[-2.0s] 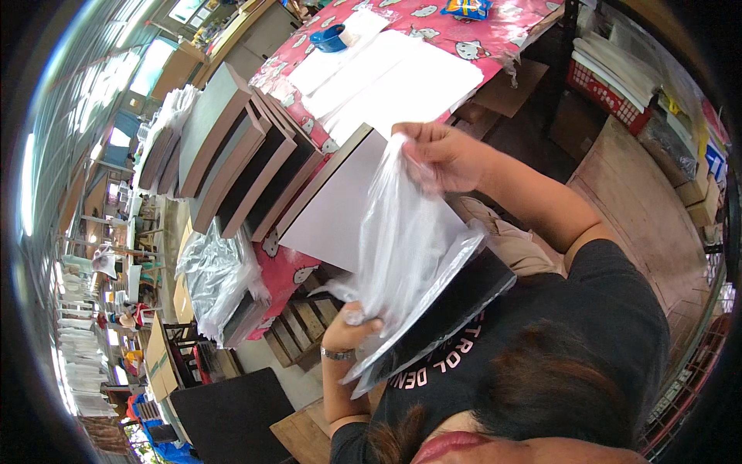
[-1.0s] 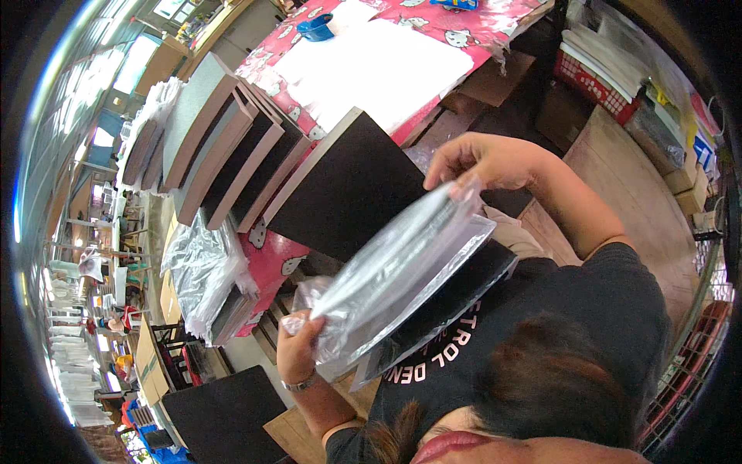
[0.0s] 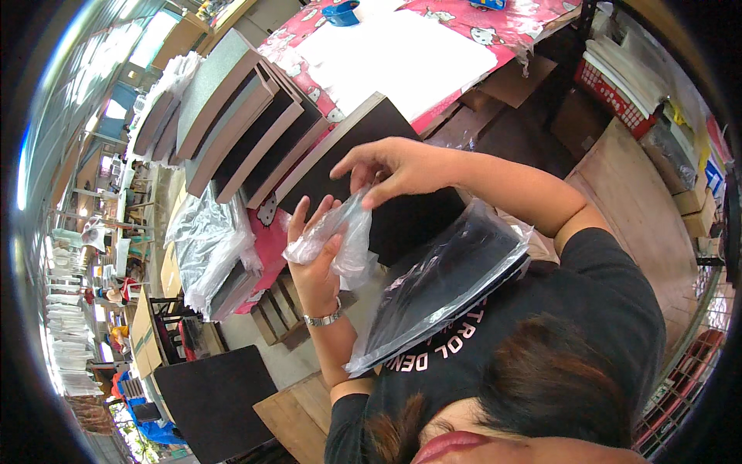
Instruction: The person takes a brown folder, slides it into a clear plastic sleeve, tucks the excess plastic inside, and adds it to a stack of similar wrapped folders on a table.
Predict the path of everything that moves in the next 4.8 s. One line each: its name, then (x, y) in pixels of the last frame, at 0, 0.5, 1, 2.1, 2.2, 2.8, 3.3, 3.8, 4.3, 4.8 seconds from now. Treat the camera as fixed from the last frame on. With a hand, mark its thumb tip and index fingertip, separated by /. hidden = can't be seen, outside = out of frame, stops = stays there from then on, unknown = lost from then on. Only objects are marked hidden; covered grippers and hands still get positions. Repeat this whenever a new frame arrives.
black and white folder: (377, 191) (377, 191) (377, 191) (382, 195) (376, 196) (413, 261) (417, 253) (434, 290) stops
clear plastic sleeve: (345, 226) (346, 253) (383, 221) (346, 181) (362, 190) (413, 261) (417, 253) (434, 290) stops
small bunch of clear plastic sleeves: (334, 241) (338, 265) (345, 274) (356, 266) (359, 276) hidden hidden (319, 253) (343, 239) (353, 255)
left hand: (342, 236)/(309, 201) (300, 247)/(313, 238) (353, 304)/(349, 276) (290, 221)/(274, 208) (309, 235)/(283, 215) (355, 291)/(362, 287) (361, 275)/(354, 276) (345, 232)/(328, 206) (342, 216)/(310, 197) (362, 228)/(328, 212)
right hand: (363, 206)/(343, 186) (392, 241)/(396, 239) (413, 138)/(402, 151) (413, 122)/(381, 95) (423, 134)/(395, 112) (488, 205)/(465, 197) (460, 192)/(455, 192) (368, 221)/(336, 180) (358, 169)/(361, 164) (378, 219)/(379, 211)

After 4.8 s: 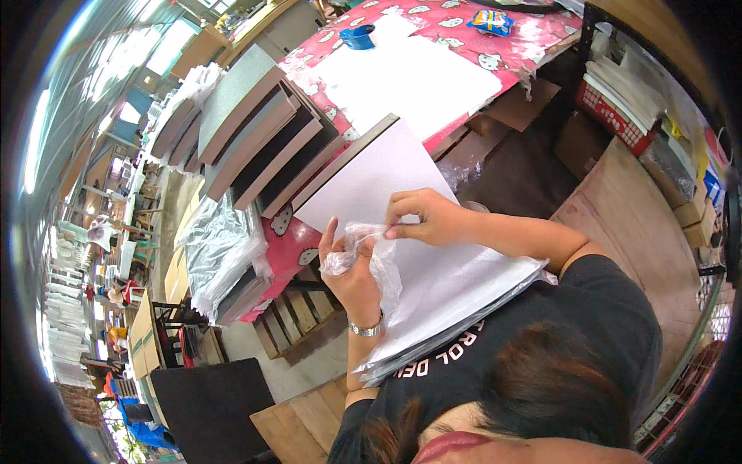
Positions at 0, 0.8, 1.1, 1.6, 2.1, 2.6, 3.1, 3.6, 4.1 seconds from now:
white and black folder: (377, 191) (377, 191) (377, 191) (377, 191) (393, 213) (404, 252) (433, 285) (446, 289) (446, 289)
clear plastic sleeve: (365, 246) (363, 279) (366, 260) (406, 217) (365, 199) (399, 247) (433, 285) (446, 289) (446, 289)
small bunch of clear plastic sleeves: (365, 261) hidden hidden hidden (357, 294) (355, 283) (353, 271) (351, 256) (373, 260)
left hand: (375, 236)/(344, 220) (340, 314)/(341, 291) (328, 307)/(342, 277) (300, 282)/(323, 255) (305, 247)/(297, 234) (330, 291)/(327, 291) (379, 296)/(379, 296) (361, 247)/(357, 225) (353, 219)/(343, 208)
right hand: (391, 228)/(392, 222) (425, 180)/(420, 189) (427, 210)/(431, 215) (455, 161)/(408, 135) (425, 151)/(412, 141) (460, 179)/(452, 171) (476, 218)/(472, 218) (408, 252)/(385, 221) (368, 199)/(367, 191)

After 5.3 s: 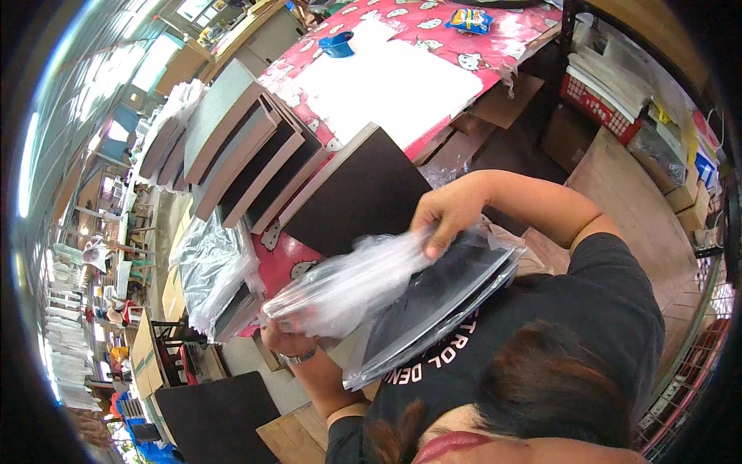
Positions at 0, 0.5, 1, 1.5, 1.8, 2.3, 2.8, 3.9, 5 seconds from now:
black and white folder: (359, 195) (359, 195) (359, 195) (383, 226) (385, 244) (392, 256) (401, 263) (421, 289) (421, 289)
clear plastic sleeve: (348, 284) (399, 237) (364, 199) (353, 209) (370, 232) (391, 257) (401, 263) (421, 289) (421, 289)
clear plastic sleeve: hidden hidden hidden hidden hidden hidden hidden (350, 261) (393, 219)
left hand: (295, 323)/(311, 301) (372, 328)/(373, 307) (295, 263)/(295, 253) (303, 262)/(289, 251) (303, 292)/(310, 299) (315, 303)/(319, 306) (370, 300)/(370, 299) (354, 243)/(322, 219) (361, 316)/(362, 309)
right hand: (411, 225)/(412, 228) (420, 167)/(402, 170) (418, 148)/(379, 119) (409, 144)/(384, 123) (428, 167)/(421, 156) (445, 194)/(431, 190) (460, 211)/(455, 212) (354, 216)/(356, 214) (408, 162)/(404, 171)

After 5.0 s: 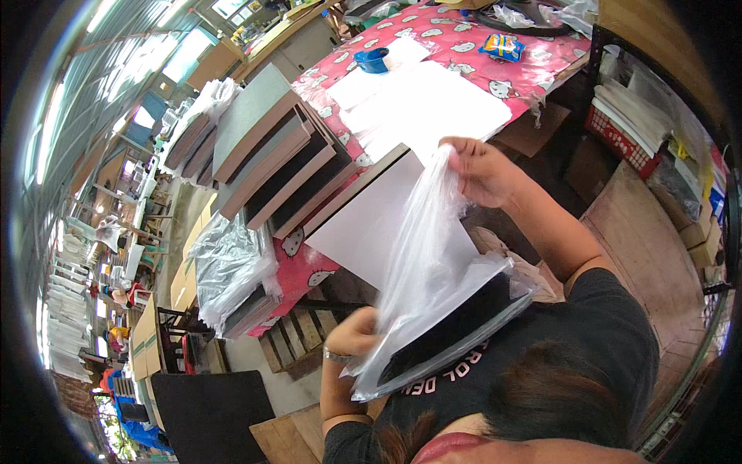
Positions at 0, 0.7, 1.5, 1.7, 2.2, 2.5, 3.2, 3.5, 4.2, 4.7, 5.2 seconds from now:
white and black folder: (377, 220) (402, 232) (423, 296) (417, 297) (461, 318) stops
clear plastic sleeve: (420, 238) (374, 205) (422, 296) (417, 297) (461, 318) stops
bunch of clear plastic sleeves: (435, 116) (435, 116) (435, 116) (435, 116) (444, 132) (364, 158) (405, 247) (380, 245) (404, 261) (383, 264) (401, 249)
left hand: (376, 327)/(378, 320) (302, 256)/(305, 244) (391, 307)/(396, 308) (377, 306)/(381, 306) (384, 349)/(426, 326) (385, 253)/(337, 221) (356, 269)/(370, 242) (342, 234)/(342, 222) (365, 221)/(387, 226) (317, 239)/(331, 227) (357, 228)/(352, 224)
right hand: (443, 187)/(438, 194) (432, 170)/(414, 151) (487, 246)/(479, 244) (471, 204)/(463, 198) (435, 124)/(434, 123) (390, 153)/(378, 135) (378, 198)/(373, 191) (390, 212)/(376, 190) (359, 234)/(371, 229) (375, 227)/(369, 205) (368, 211)/(373, 203)

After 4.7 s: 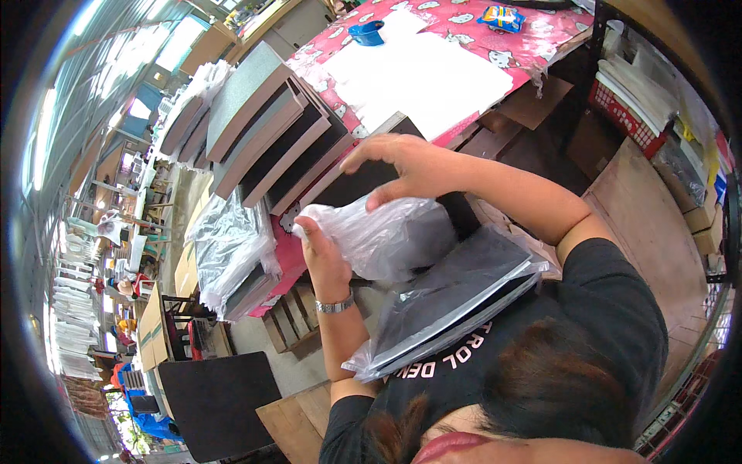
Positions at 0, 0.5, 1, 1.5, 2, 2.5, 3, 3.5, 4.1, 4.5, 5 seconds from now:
black and white folder: (377, 186) (377, 186) (377, 186) (377, 186) (377, 186) (377, 186) (377, 186) (407, 200) (410, 247) (420, 263) (436, 300)
clear plastic sleeve: hidden hidden (357, 206) (372, 234) (374, 292) (410, 227) (369, 193) (370, 198) (403, 247) (418, 263) (435, 301)
bunch of clear plastic sleeves: (377, 238) (393, 224) (383, 227) (381, 245) (367, 313) (425, 268) (378, 252) (380, 258) (361, 329) (341, 319) (325, 311)
left hand: (308, 215)/(324, 203) (350, 201)/(345, 197) (301, 220)/(320, 204) (343, 219)/(342, 221) (373, 328)/(371, 300) (366, 308)/(372, 287) (308, 254)/(319, 242) (317, 245)/(289, 223) (324, 305)/(323, 297) (383, 283)/(387, 284) (266, 302)/(269, 296)
right hand: (368, 199)/(361, 177) (360, 183)/(365, 174) (352, 184)/(360, 179) (348, 194)/(364, 204) (447, 240)/(436, 238) (422, 147)/(412, 154) (426, 141)/(409, 127) (438, 151)/(408, 120) (472, 208)/(463, 206) (490, 226)/(481, 224) (458, 267)/(451, 266)

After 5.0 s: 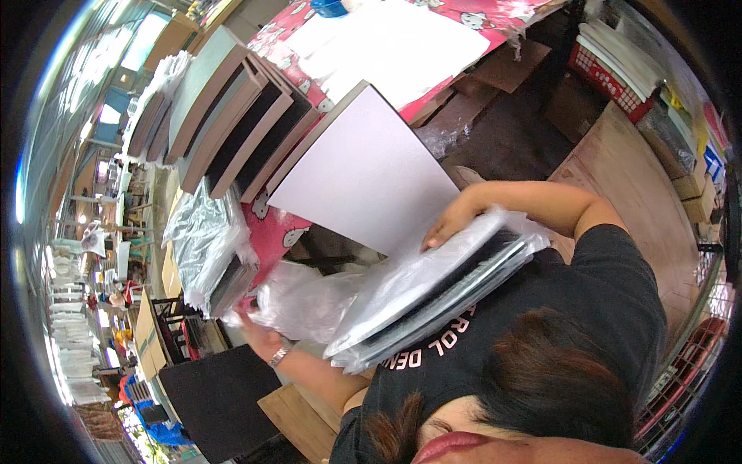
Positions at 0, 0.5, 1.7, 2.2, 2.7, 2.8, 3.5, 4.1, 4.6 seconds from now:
black and white folder: (417, 276) (405, 244) stops
white and black folder: (362, 174) (362, 174) (362, 174) (362, 174) (362, 174) (362, 174) (371, 188) (370, 198) (381, 226)
clear plastic sleeve: (417, 276) (396, 245) (396, 245) (396, 245) (396, 245) (396, 245) (396, 245) (396, 245) hidden
clear plastic sleeve: hidden hidden (383, 229) (345, 224) (370, 188) (372, 176) (332, 181) (369, 199) (381, 226)
bunch of clear plastic sleeves: (307, 299) (310, 247) (378, 267) (332, 261) (343, 247) (341, 246) (316, 238) hidden hidden
left hand: (247, 298)/(250, 291) (318, 239)/(279, 196) (339, 268)/(347, 260) (319, 268)/(331, 244) (292, 256)/(319, 243) (284, 249)/(306, 237) (276, 237)/(275, 236) (318, 245)/(325, 247) (328, 237)/(333, 237)
right hand: (437, 239)/(430, 238) (336, 199)/(295, 154) (425, 182)/(412, 196) (438, 171)/(421, 177) (414, 126)/(392, 126) (390, 113)/(376, 116) (386, 114)/(377, 111) (442, 153)/(427, 140) (461, 184)/(455, 182)

